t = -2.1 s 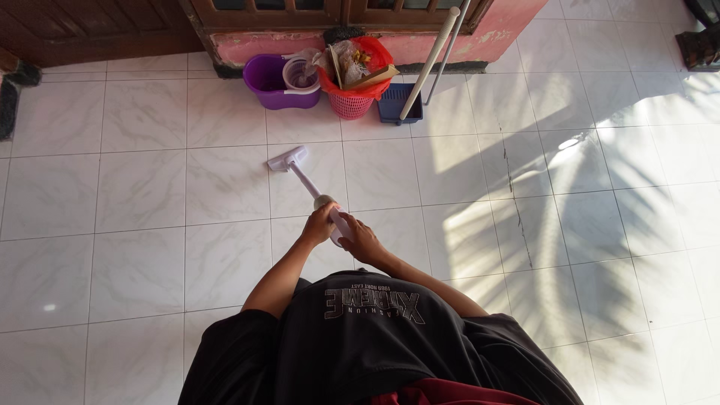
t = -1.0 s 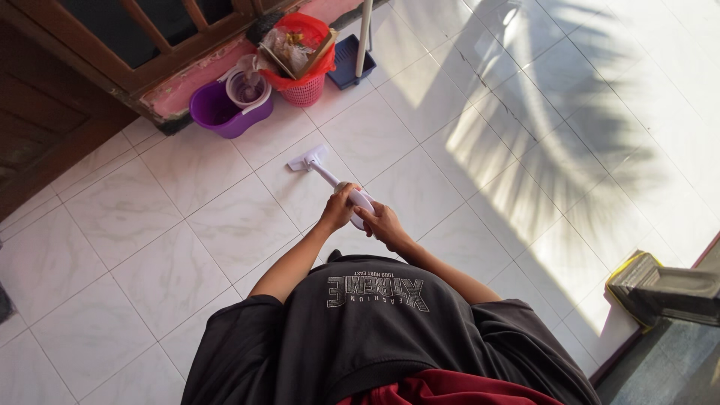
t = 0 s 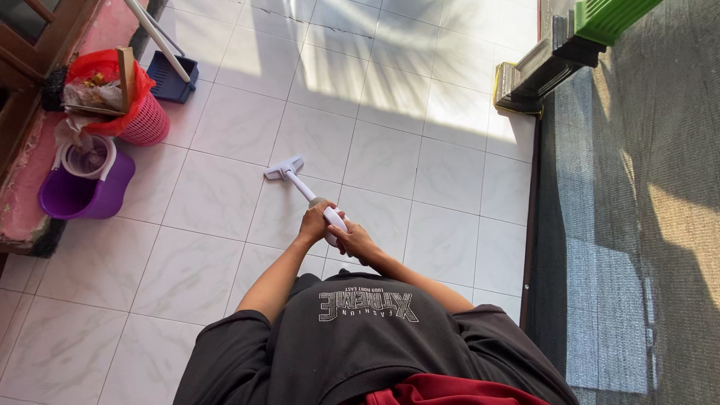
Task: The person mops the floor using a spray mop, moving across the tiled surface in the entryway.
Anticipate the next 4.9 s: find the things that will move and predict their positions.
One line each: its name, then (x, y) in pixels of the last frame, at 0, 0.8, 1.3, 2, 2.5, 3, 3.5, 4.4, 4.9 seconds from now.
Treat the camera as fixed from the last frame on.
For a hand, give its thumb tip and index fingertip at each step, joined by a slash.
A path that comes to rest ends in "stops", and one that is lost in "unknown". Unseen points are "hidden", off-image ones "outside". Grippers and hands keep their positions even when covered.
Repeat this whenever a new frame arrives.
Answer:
white stick vacuum-style spray mop: (312, 198) (292, 298) (307, 367) outside outside outside outside outside outside
left hand: (342, 214)/(334, 207) (318, 319)/(314, 308) (338, 380)/(332, 365) outside outside outside outside outside outside
right hand: (332, 226)/(335, 236) (298, 343)/(301, 343) outside outside outside outside outside outside outside

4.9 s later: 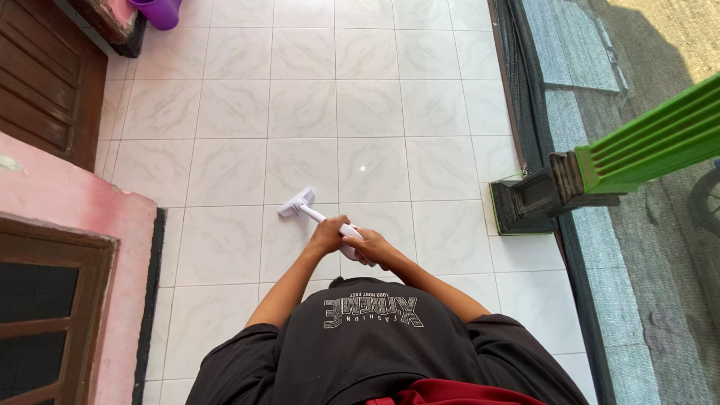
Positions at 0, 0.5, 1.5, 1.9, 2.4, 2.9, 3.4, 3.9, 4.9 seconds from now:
white stick vacuum-style spray mop: (322, 220) (356, 292) outside outside outside outside outside outside outside
left hand: (348, 233)/(348, 223) (384, 305)/(381, 293) outside outside outside outside outside outside outside
right hand: (345, 238)/(346, 243) (386, 324)/(384, 322) outside outside outside outside outside outside outside

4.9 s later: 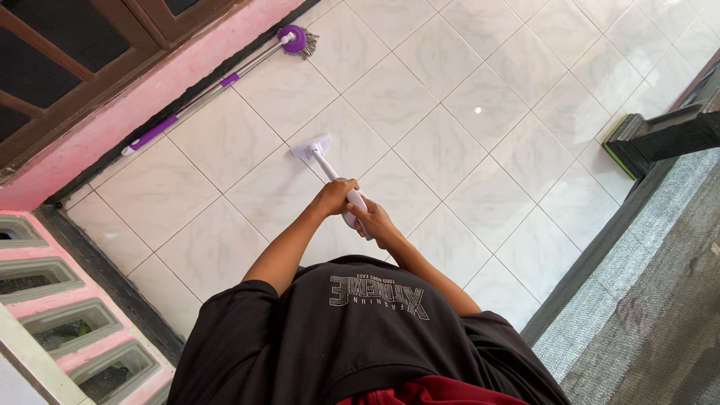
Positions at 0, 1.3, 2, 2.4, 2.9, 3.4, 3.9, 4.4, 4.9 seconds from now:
white stick vacuum-style spray mop: (333, 177) (209, 242) (145, 262) (79, 279) (77, 278) (82, 278) (88, 278) (137, 259) (126, 260)
left hand: (353, 200)/(355, 188) (241, 269)/(245, 254) (179, 278)/(187, 268) (94, 278)/(85, 260) outside outside (3, 279)/outside (162, 297)/(173, 266) (165, 281)/(162, 270)
right hand: (351, 205)/(349, 195) (204, 285)/(207, 283) (122, 306)/(134, 298) (95, 300)/(105, 303) (99, 301)/(112, 305) (100, 303)/(111, 308) (101, 304)/(111, 308) (144, 297)/(151, 299) (123, 306)/(139, 286)

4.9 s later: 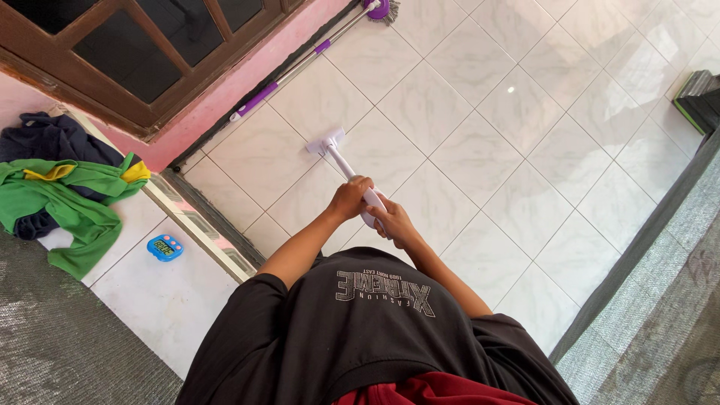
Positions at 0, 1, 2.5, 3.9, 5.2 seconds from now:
white stick vacuum-style spray mop: (350, 175) (288, 201) (437, 180) (440, 65) outside
left hand: (371, 198)/(369, 189) (322, 213)/(310, 193) (450, 208)/(444, 197) (454, 97)/(446, 92) (513, 27)/(505, 23)
right hand: (371, 207)/(367, 196) (316, 220)/(315, 216) (449, 210)/(445, 213) (449, 83)/(445, 93) (524, 3)/(517, 14)

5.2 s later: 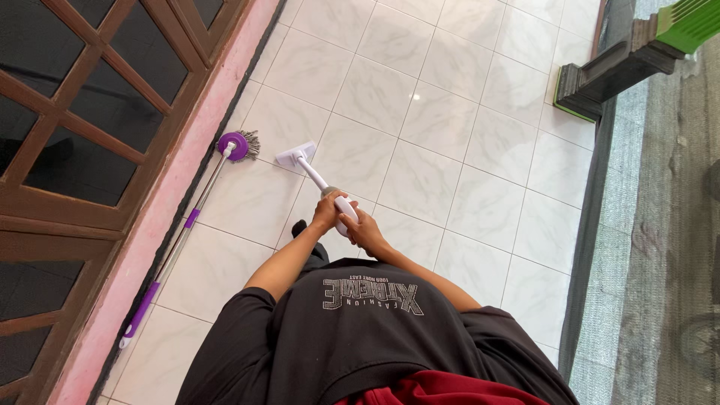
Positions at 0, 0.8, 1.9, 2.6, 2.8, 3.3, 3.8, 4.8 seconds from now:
white stick vacuum-style spray mop: (325, 188) (275, 101) (308, 56) (355, 19) (362, 14) outside outside outside
left hand: (352, 204)/(345, 198) (295, 117)/(297, 117) (332, 80)/(329, 76) (364, 32)/(369, 35) (376, 32)/(378, 33) (381, 1)/outside outside outside
right hand: (342, 216)/(344, 217) (284, 123)/(289, 128) (325, 67)/(327, 74) (370, 22)/(370, 34) (380, 20)/(381, 32) outside outside outside

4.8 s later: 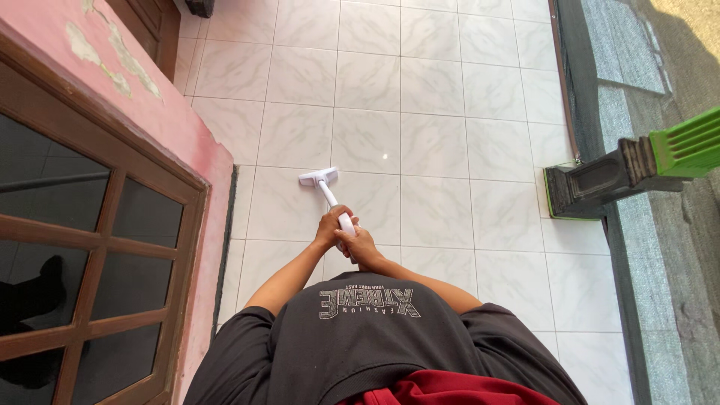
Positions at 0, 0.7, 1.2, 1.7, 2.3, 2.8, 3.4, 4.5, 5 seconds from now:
white stick vacuum-style spray mop: (333, 204) (343, 150) (322, 98) (317, 80) (324, 49) (349, 17) outside outside outside
left hand: (355, 220)/(349, 218) (363, 171)/(356, 168) (340, 118)/(338, 115) (339, 100)/(334, 96) (345, 71)/(340, 69) (368, 38)/(365, 33) (382, 12)/(378, 9) outside outside
right hand: (337, 232)/(342, 238) (344, 179)/(348, 184) (322, 110)/(327, 119) (318, 95)/(323, 102) (327, 63)/(330, 71) (357, 24)/(360, 34) (370, 2)/(373, 10) outside outside

